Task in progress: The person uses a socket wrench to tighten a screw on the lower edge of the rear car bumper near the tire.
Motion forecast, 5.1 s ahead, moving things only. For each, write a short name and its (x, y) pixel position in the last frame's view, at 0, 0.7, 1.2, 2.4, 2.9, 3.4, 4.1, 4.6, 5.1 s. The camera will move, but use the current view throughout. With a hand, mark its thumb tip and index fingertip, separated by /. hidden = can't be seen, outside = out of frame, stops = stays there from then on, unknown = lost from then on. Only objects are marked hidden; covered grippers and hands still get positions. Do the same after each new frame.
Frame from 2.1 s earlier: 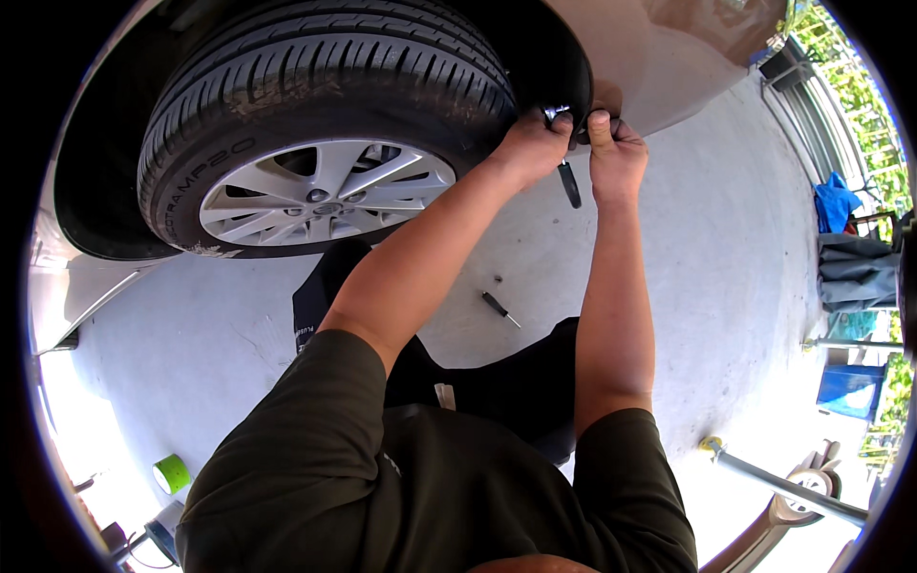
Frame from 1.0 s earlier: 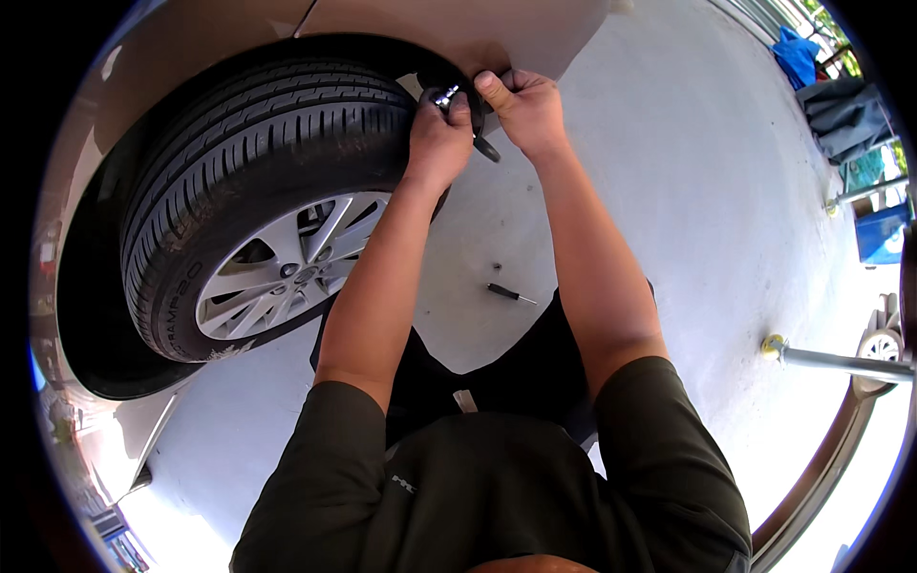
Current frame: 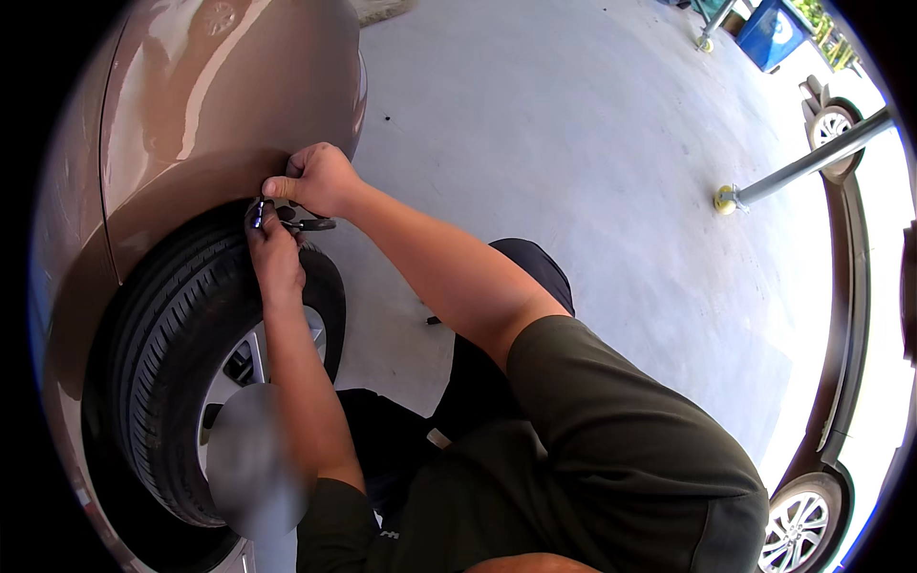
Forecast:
socket wrench with black and green handle: (297, 223) (251, 231) (292, 231) (326, 223) (314, 209) (304, 212) (326, 217) (331, 218) (280, 209)
left hand: (264, 205)/(276, 205) (254, 215)/(264, 214) (253, 207)/(272, 201) (270, 191)/(296, 198) (260, 195)/(280, 193) (262, 197)/(274, 190) (264, 197)/(284, 194) (264, 195)/(287, 193) (269, 191)/(280, 196)
right hand: (264, 196)/(296, 191) (265, 193)/(299, 193) (265, 194)/(302, 193) (285, 171)/(305, 177) stops

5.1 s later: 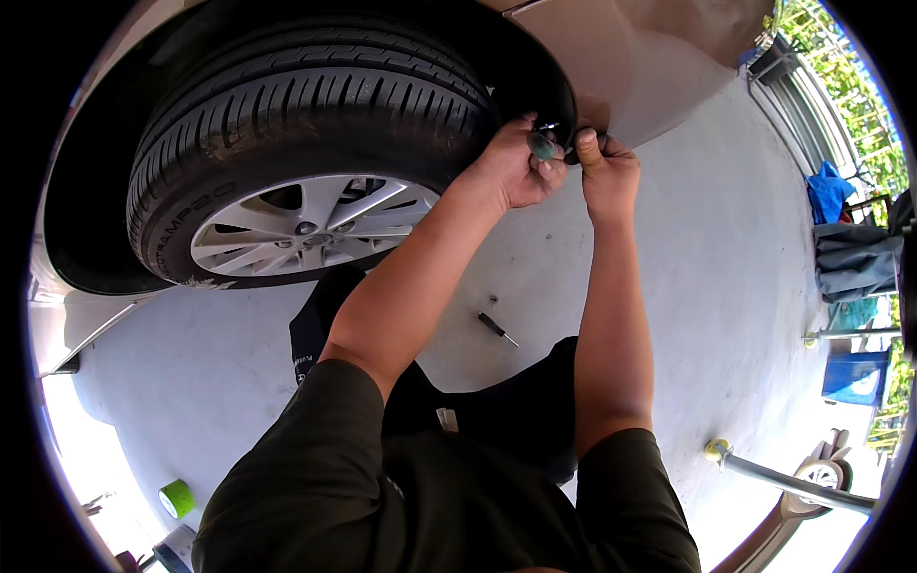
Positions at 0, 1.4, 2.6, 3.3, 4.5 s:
socket wrench with black and green handle: (545, 143) (563, 184) (559, 193) stops

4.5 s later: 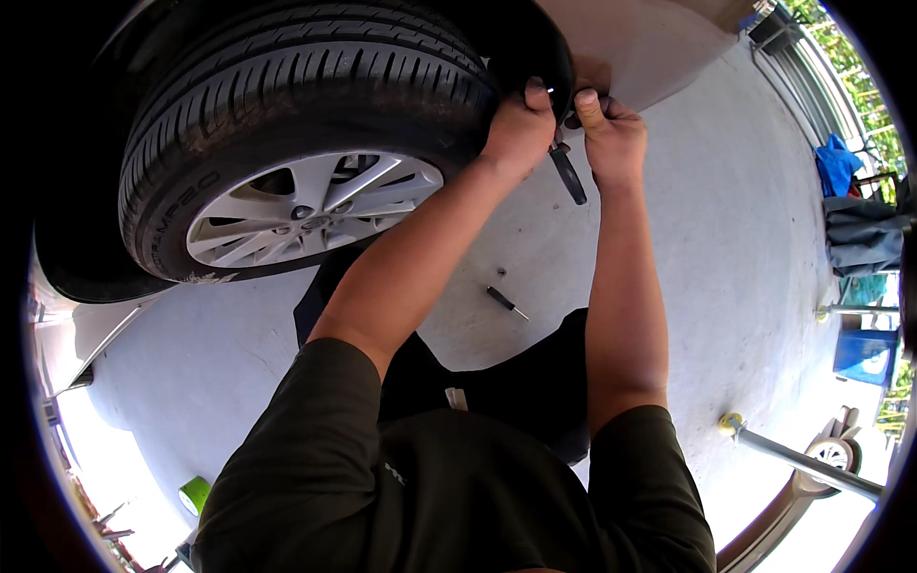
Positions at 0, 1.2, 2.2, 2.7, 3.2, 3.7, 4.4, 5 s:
socket wrench with black and green handle: (562, 160) (473, 204) (514, 257) (493, 254) (519, 208) (510, 172) (500, 157) (506, 160)
left hand: (546, 81)/(556, 110) (503, 141)/(505, 163) (537, 213)/(537, 221) (505, 199)/(505, 211) (523, 172)/(530, 179) (510, 191)/(516, 176) (506, 118)/(497, 113) (512, 121)/(499, 119)
right hand: (578, 89)/(579, 115) (550, 179)/(551, 189) (566, 213)/(556, 210) (542, 215)/(535, 210) (517, 228)/(516, 236) (507, 188)/(511, 191) (494, 172)/(497, 181) (500, 168)/(500, 182)

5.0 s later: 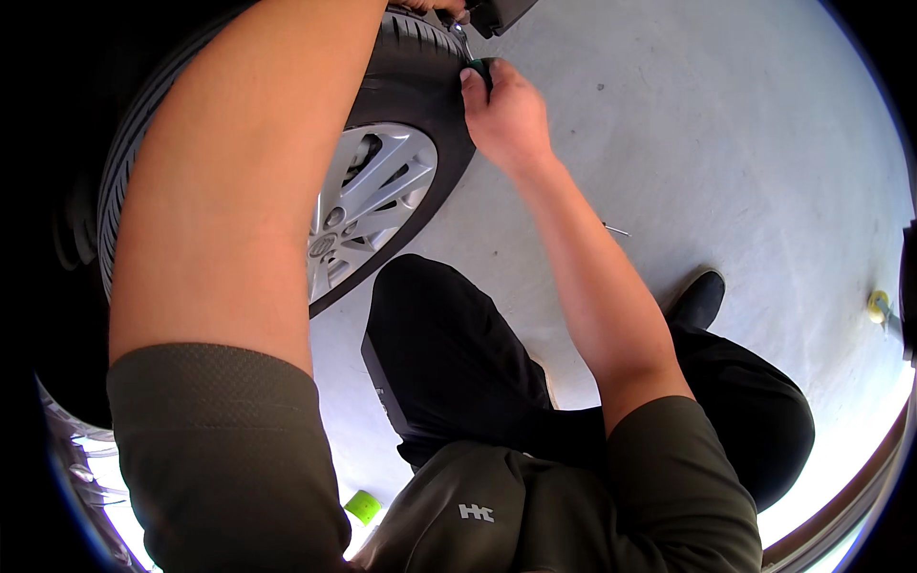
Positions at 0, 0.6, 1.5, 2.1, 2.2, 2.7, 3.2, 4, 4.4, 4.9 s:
socket wrench with black and green handle: (473, 62) (454, 37) (475, 62) (471, 49) (478, 61) (473, 62) (489, 64) (469, 52) (472, 53) (483, 61)
left hand: (463, 18)/(453, 24) (461, 19)/(451, 21) (465, 26)/(451, 24) (466, 26)/(454, 24) (466, 25)/(454, 24) (470, 26)/(459, 21) (473, 25)/(461, 19) (466, 24)/(466, 14) stops
right hand: (470, 74)/(487, 89) (437, 53)/(456, 61) (489, 83)/(491, 78) (474, 67)/(490, 82) (490, 75)/(501, 85) (491, 77)/(497, 86) (505, 82)/(504, 84) (483, 66)/(482, 63) (484, 64)/(484, 58) (497, 82)/(510, 93)

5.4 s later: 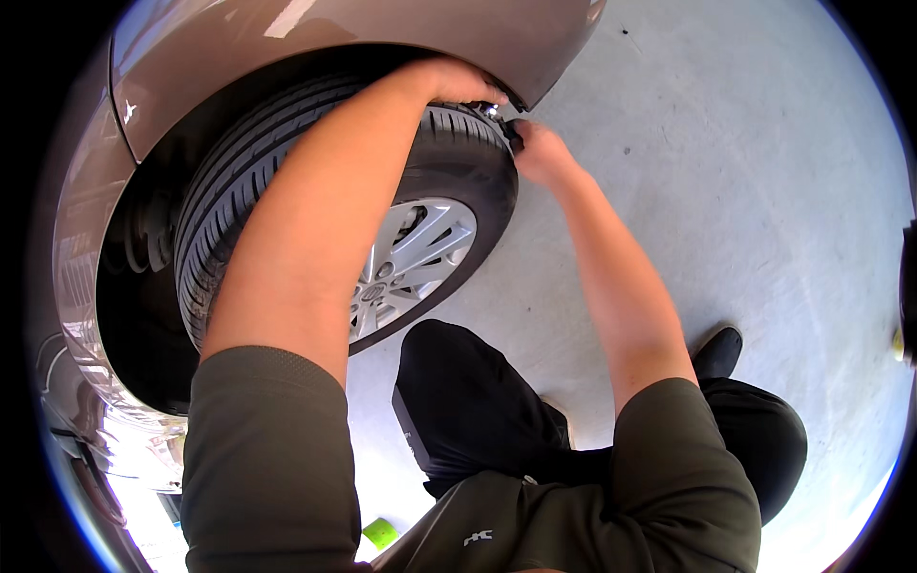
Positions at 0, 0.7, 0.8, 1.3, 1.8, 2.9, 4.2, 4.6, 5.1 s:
socket wrench with black and green handle: (503, 126) (510, 138) (513, 142) (514, 139) (509, 137) (512, 133) (501, 127) (493, 134) (492, 138)
left hand: (505, 103)/(504, 89) (500, 108)/(489, 102) (501, 108)/(493, 102) (504, 108)/(497, 97) (502, 102)/(503, 84) (503, 105)/(491, 98) (488, 107)/(479, 90) (480, 109)/(468, 93) (467, 118)/(451, 98)
right hand: (517, 142)/(511, 135) (523, 154)/(527, 163) (524, 156)/(526, 158) (527, 155)/(535, 162) (516, 153)/(519, 155) (510, 150)/(516, 154) (505, 135)/(507, 136) (500, 147)/(505, 148) (507, 150)/(506, 150)

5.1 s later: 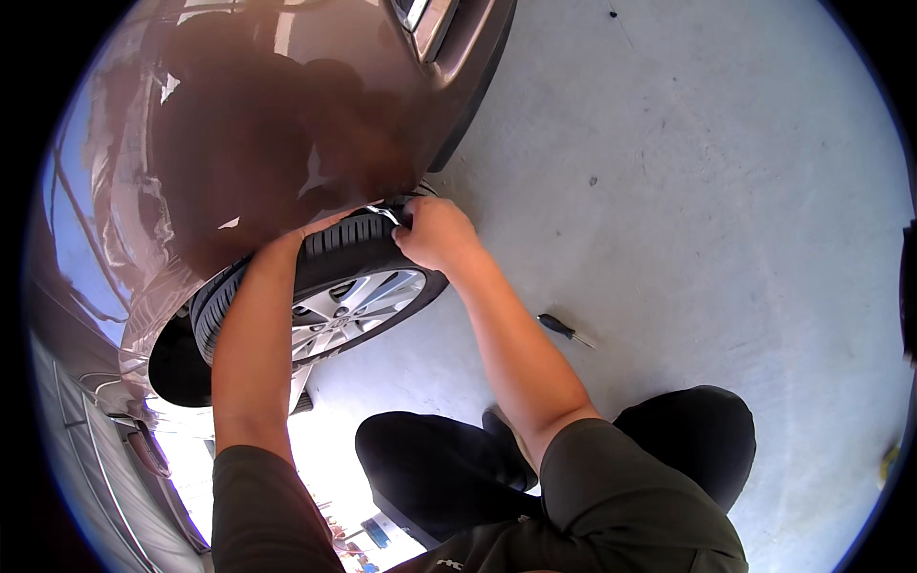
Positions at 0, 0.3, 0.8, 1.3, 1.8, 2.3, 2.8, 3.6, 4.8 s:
left hand: (365, 204)/(359, 175) (363, 206)/(355, 174) (359, 200)/(348, 162) (373, 197)/(368, 177) (372, 199)/(369, 189) (369, 197)/(367, 192) (359, 200)/(368, 196) (384, 191)/(385, 174) (409, 174)/(412, 160)
right hand: (404, 231)/(412, 224) (388, 233)/(395, 230) (395, 228)/(399, 224) (395, 226)/(401, 222) (396, 224)/(399, 220) (383, 250)/(399, 239) (393, 251)/(399, 242) (399, 242)/(412, 234) (404, 232)/(421, 230)

